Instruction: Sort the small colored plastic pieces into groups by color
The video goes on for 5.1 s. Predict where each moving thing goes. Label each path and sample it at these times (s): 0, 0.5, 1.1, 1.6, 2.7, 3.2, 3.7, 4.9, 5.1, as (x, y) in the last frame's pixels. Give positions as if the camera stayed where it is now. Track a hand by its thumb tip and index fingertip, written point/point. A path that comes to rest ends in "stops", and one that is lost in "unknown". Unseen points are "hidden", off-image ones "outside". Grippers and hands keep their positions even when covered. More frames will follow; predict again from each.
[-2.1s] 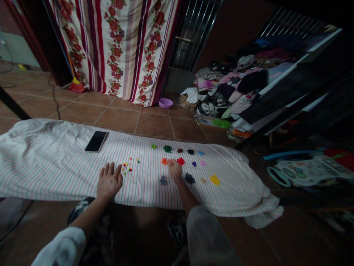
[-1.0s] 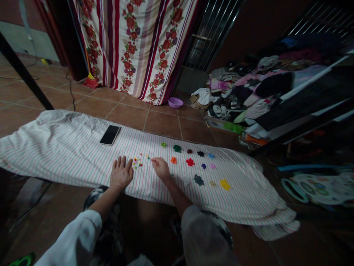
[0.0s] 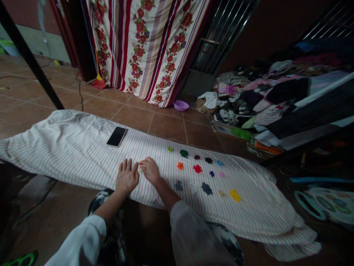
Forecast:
small pink plastic piece: hidden (145, 163) (152, 171) (161, 183) (188, 189) (226, 183) (225, 175) (224, 175) hidden
left hand: (136, 172)/(138, 163) (136, 172)/(138, 163) (140, 179)/(138, 167) (141, 191)/(138, 177) (133, 188)/(134, 178) (144, 183)/(140, 168) (144, 181)/(144, 169) unknown
right hand: (142, 166)/(138, 166) (146, 164)/(144, 163) (154, 173)/(150, 171) (161, 186)/(159, 184) (190, 189)/(191, 187) (225, 184)/(225, 183) (227, 178)/(223, 173) (224, 176)/(222, 172) (225, 180)/(226, 176)

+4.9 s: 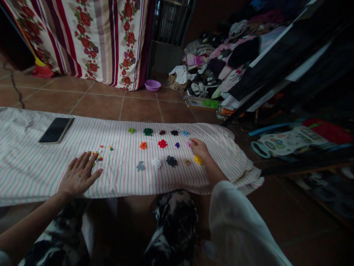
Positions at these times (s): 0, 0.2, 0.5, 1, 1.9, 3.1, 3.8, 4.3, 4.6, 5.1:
small orange plastic piece: (102, 146) (102, 146) (102, 146) (102, 146) (102, 146) hidden (101, 147) (103, 147) (106, 144) (137, 139)
right hand: (190, 143)/(188, 140) (191, 147)/(193, 142) (189, 148)/(190, 144) (189, 146)/(189, 142) (116, 152)/(111, 148) (104, 147)/(102, 145) (102, 149)/(102, 148) (102, 147)/(104, 147) (107, 145)/(107, 144) (138, 142)/(137, 140)

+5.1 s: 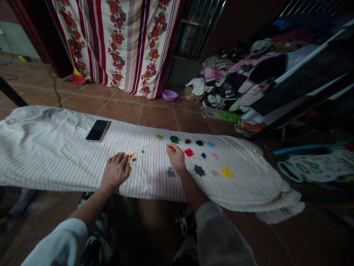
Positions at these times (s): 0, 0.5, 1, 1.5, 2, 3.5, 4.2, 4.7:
small orange plastic piece: (167, 146) (176, 149) (172, 149) (172, 149) hidden hidden hidden hidden
right hand: (168, 149)/(166, 147) (178, 151)/(174, 149) (176, 152)/(171, 149) (175, 152)/(170, 148) (174, 153)/(168, 146) (137, 157)/(133, 156) (135, 161)/(131, 158) (134, 161)/(132, 160)

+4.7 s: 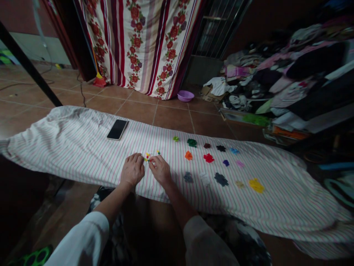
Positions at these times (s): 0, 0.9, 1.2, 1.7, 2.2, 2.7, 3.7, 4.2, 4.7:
small red plastic piece: (150, 160) (152, 161) (154, 160) (155, 158) (156, 157) (171, 153) (212, 156) (212, 156) hidden
right hand: (151, 162)/(148, 161) (152, 161)/(151, 162) (155, 160)/(152, 158) (156, 159)/(154, 156) (156, 159)/(153, 157) (173, 155)/(170, 152) (215, 158)/(210, 153) (216, 158)/(211, 153) (194, 150)/(192, 152)

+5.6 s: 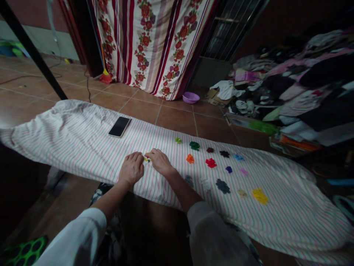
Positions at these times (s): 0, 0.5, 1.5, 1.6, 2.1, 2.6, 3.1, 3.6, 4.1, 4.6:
small red plastic piece: (146, 155) (146, 155) (159, 154) (160, 153) (170, 157) (190, 156) (212, 159) (219, 161) (217, 162) (215, 163)
right hand: (150, 158)/(145, 159) (148, 158)/(145, 160) (159, 158)/(157, 152) (161, 158)/(159, 153) (169, 161)/(168, 158) (189, 158)/(186, 156) (215, 160)/(210, 155) (222, 163)/(217, 160) (221, 164)/(217, 160) (218, 164)/(214, 161)

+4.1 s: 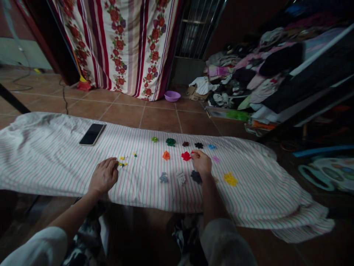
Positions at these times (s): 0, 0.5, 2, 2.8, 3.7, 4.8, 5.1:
small green plastic piece: (136, 155) (136, 155) (136, 155) (136, 155) (132, 157) (128, 161) (127, 162)
small yellow plastic piece: (135, 154) (135, 154) (135, 154) (135, 154) (130, 155) (124, 159) (124, 159)
right hand: (194, 155)/(191, 152) (193, 156)/(190, 154) (194, 158)/(189, 153) (135, 168)/(130, 165) (132, 160)/(130, 154) (134, 162)/(128, 154) (130, 161)/(126, 155)

